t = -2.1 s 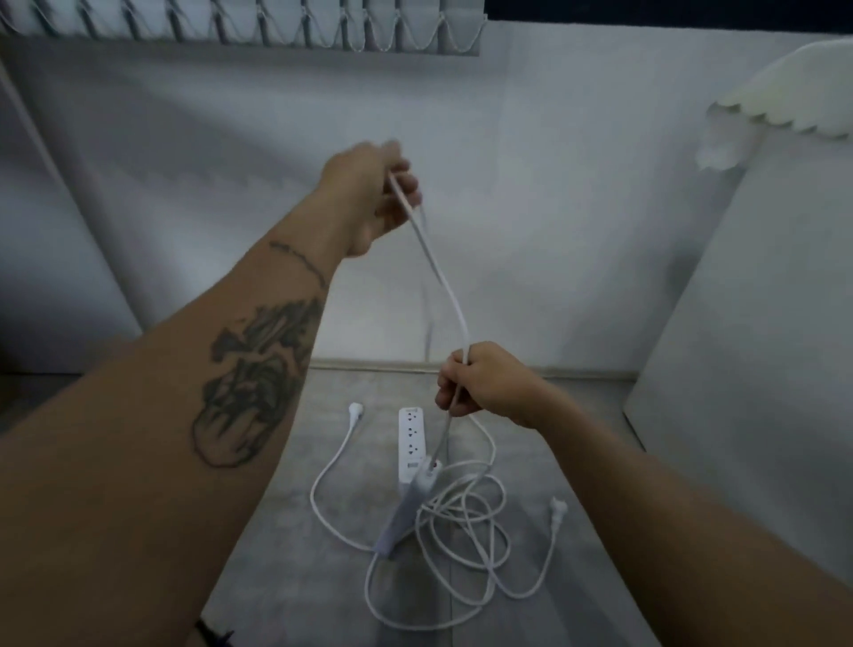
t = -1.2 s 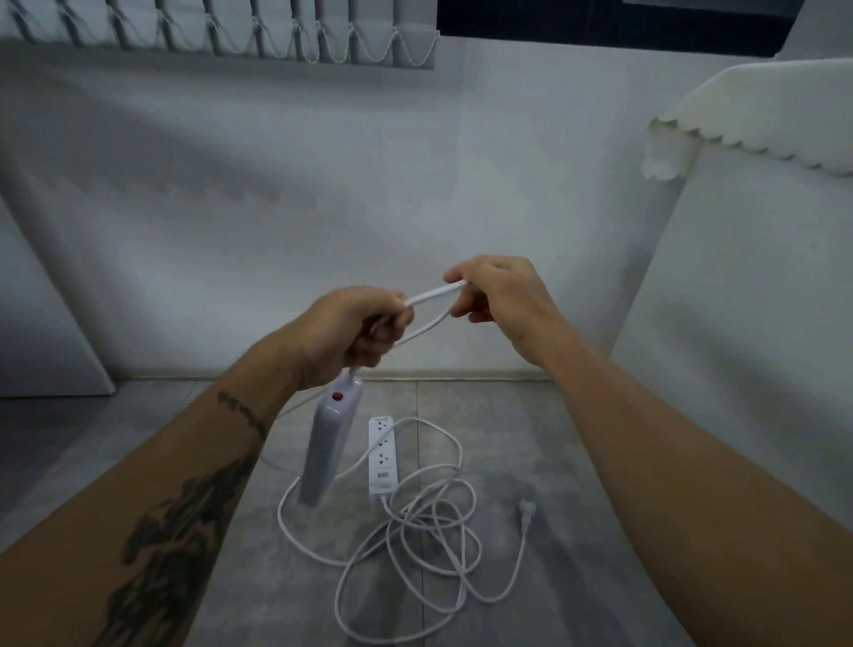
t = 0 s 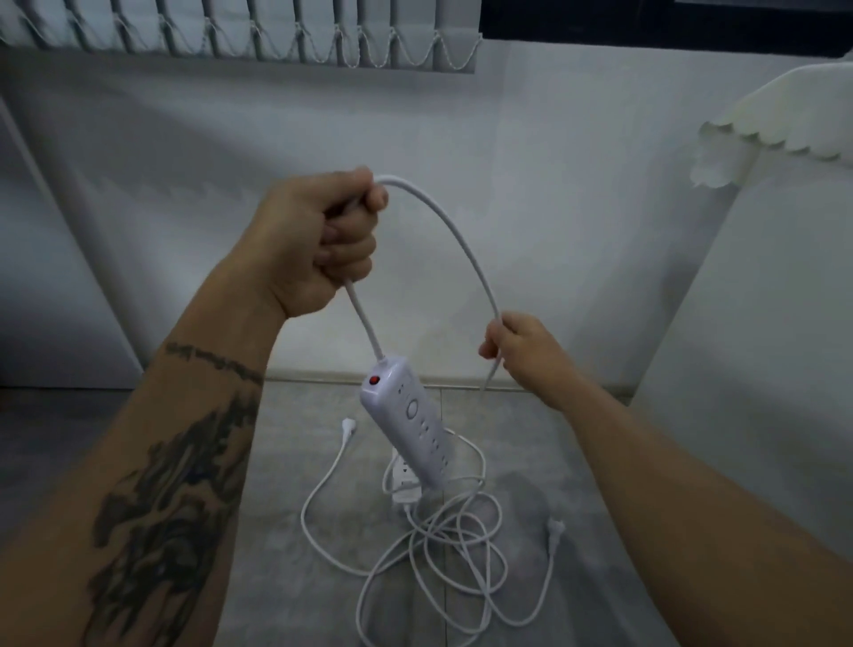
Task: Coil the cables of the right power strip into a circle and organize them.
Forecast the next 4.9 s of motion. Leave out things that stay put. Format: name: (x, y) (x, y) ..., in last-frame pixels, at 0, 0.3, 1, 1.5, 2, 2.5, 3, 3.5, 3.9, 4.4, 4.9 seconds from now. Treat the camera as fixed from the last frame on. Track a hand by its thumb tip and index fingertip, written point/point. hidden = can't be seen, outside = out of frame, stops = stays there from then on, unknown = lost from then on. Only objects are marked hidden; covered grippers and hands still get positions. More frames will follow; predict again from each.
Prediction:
white power strip with red button and cord: (407, 420) (363, 400) (395, 459) (378, 526) (387, 454) (355, 467) (380, 460) (369, 463) (403, 513) (365, 453) (371, 486)
left hand: (370, 180)/(378, 209) (279, 124)/(299, 137) (426, 321)/(438, 333) (437, 310)/(453, 343) (403, 256)/(401, 286) (387, 243)/(394, 272) (376, 263)/(395, 277) (421, 315)/(432, 325) (425, 314)/(428, 326) (423, 284)/(426, 318) (391, 258)/(393, 284)
right hand: (492, 327)/(484, 344) (565, 437)/(565, 456) (462, 326)/(450, 317) (501, 341)/(508, 322) (516, 351)/(521, 369) (497, 478)/(512, 478) (498, 476)/(505, 461) (436, 379)/(410, 393) (442, 290)/(466, 283) (474, 293)/(476, 282) (538, 341)/(546, 353)

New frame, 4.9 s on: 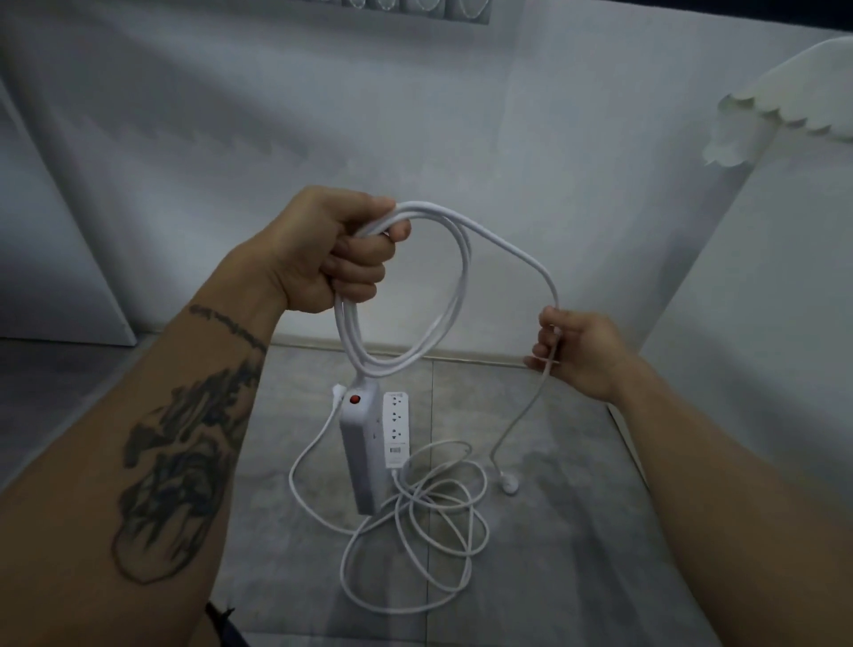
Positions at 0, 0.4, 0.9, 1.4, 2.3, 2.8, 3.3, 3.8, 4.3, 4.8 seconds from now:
white power strip with red button and cord: (363, 447) (340, 435) (371, 430) (380, 441) (354, 444) (371, 470) (395, 458) (357, 455) (380, 455) (361, 475)
left hand: (394, 212)/(395, 240) (383, 194)/(391, 226) (406, 217)/(410, 241) (440, 295)/(444, 307) (431, 279)/(424, 294) (450, 302)/(431, 306) (444, 304)/(439, 315) (424, 210)/(423, 268) (434, 220)/(428, 261) (448, 265)/(443, 300)
right hand: (537, 312)/(544, 325) (540, 353)/(540, 367) (495, 375)/(489, 382) (467, 276)/(473, 259) (543, 309)/(529, 313) (492, 325)/(468, 325) (466, 325)/(463, 339) (467, 328)/(464, 316) (434, 387)/(432, 393) (518, 287)/(503, 298)

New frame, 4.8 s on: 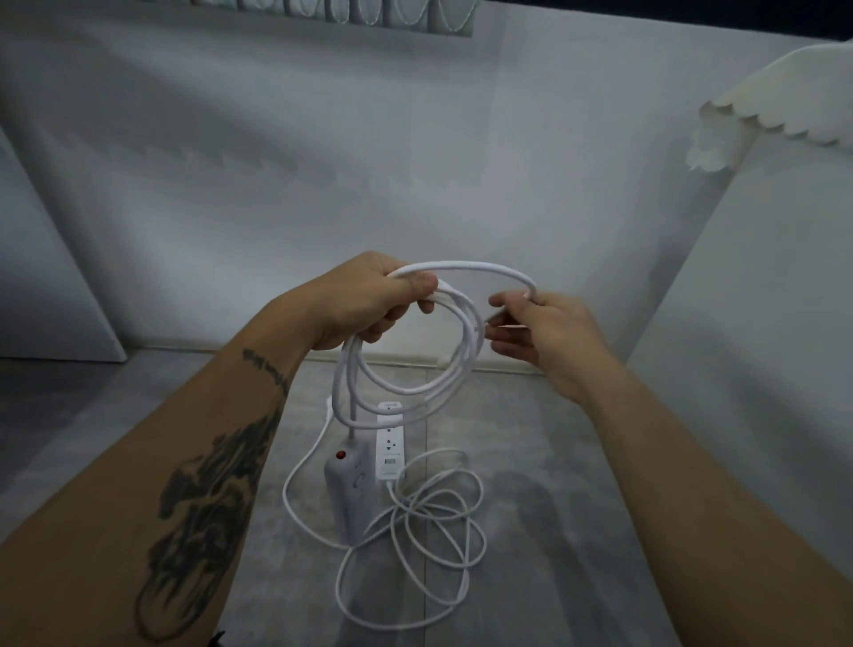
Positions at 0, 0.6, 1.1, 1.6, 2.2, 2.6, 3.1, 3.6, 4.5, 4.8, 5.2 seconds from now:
white power strip with red button and cord: (350, 491) (372, 491) (353, 494) (353, 486) (380, 473) (384, 461) (353, 478) (376, 493) (366, 476) (384, 489) (377, 511)
left hand: (433, 277)/(430, 311) (421, 283)/(418, 316) (425, 300)/(421, 328) (421, 312)/(416, 330) (414, 290)/(434, 299) (401, 268)/(422, 270) (413, 274)/(429, 302) (450, 276)/(428, 314) (448, 293)/(439, 324) (442, 292)/(441, 325) (448, 310)/(443, 344)
right hand: (505, 297)/(491, 307) (461, 328)/(448, 322) (439, 360)/(452, 337) (455, 366)/(447, 365) (477, 321)/(482, 315) (435, 406)/(424, 398) (524, 302)/(511, 309) (547, 279)/(529, 311) (466, 343)/(462, 345) (460, 332)/(459, 328) (464, 337)/(458, 331)

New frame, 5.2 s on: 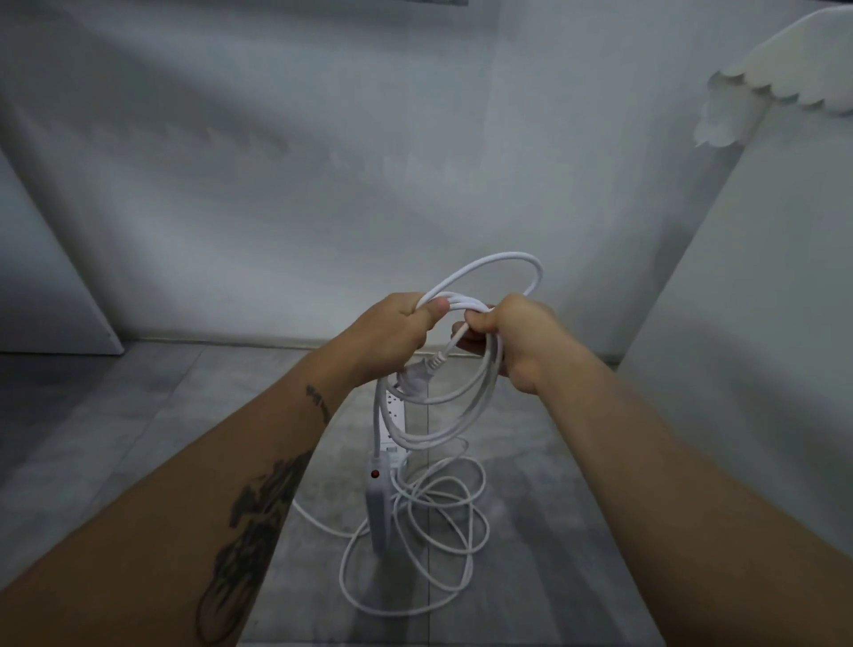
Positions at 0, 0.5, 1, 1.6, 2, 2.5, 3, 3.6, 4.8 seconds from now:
white power strip with red button and cord: (378, 503) (376, 460) (355, 483) (396, 468) (362, 466) (390, 465) (372, 468) (369, 440) (559, 529)
left hand: (448, 295)/(443, 331) (443, 292)/(426, 325) (419, 280)/(422, 255) (417, 276)/(434, 267) (417, 279)/(431, 273) (415, 261)/(429, 258) (403, 270)/(407, 273) (420, 275)/(426, 272) (547, 473)/(563, 450)
right hand: (465, 324)/(458, 317) (477, 339)/(469, 343) (545, 334)/(550, 339) (483, 312)/(470, 314) (468, 330)/(457, 328) (445, 331)/(451, 330) (474, 345)/(468, 348) (477, 368)/(464, 335) (650, 265)/(630, 262)

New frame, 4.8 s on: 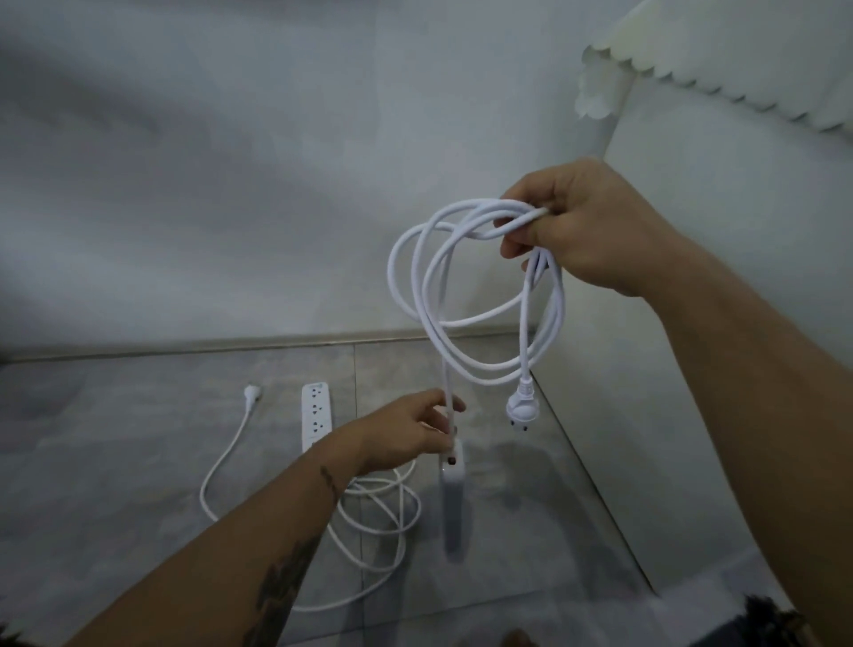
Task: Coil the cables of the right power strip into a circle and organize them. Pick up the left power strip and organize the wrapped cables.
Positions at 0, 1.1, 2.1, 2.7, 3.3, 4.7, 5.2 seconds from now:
white power strip with red button and cord: (453, 496) (472, 498) (490, 537) (464, 538) (462, 529) stops
white three-socket power strip with cord: (316, 419) (316, 419) (316, 419) (316, 419) (316, 419) (326, 430) (333, 364)
left hand: (451, 444)/(465, 419) (431, 447)/(447, 429) (455, 484)/(467, 475) (447, 477)/(438, 464) (402, 440)/(409, 434) (345, 482)/(314, 485) (317, 336)/(318, 329)
right hand: (513, 231)/(494, 228) (565, 294)/(552, 297) (530, 435)/(520, 434) (525, 478)/(534, 465) (501, 451)/(508, 435) (394, 469)/(399, 474) (416, 426)/(415, 401)

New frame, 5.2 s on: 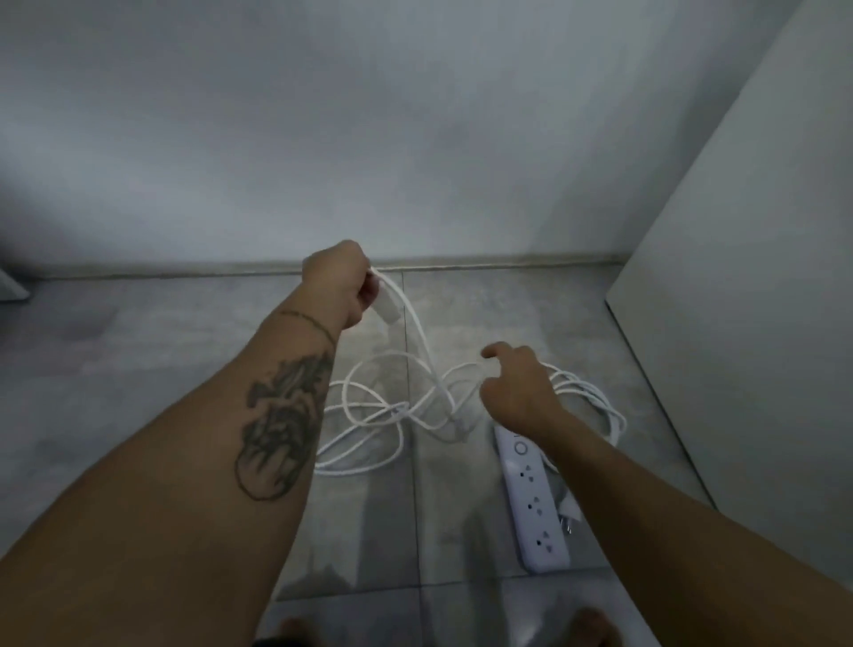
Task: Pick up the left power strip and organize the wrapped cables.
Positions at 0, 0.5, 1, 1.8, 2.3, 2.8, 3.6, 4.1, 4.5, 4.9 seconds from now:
white three-socket power strip with cord: (384, 300) (261, 252) (395, 355) (158, 419) (315, 404) (158, 413) (407, 448) (357, 506) (328, 377) (360, 377)
left hand: (365, 267)/(367, 257) (260, 225)/(266, 219) (389, 267)/(356, 202) (106, 123)/(115, 136) outside outside outside (276, 51)/(321, 54) (284, 30)/(301, 104) outside
right hand: (486, 384)/(484, 351) (500, 245)/(485, 272) outside/(354, 60) (500, 245)/(529, 262) (452, 82)/(466, 123) (702, 229)/(690, 260) (319, 42)/(330, 28) outside outside (483, 211)/(479, 203)

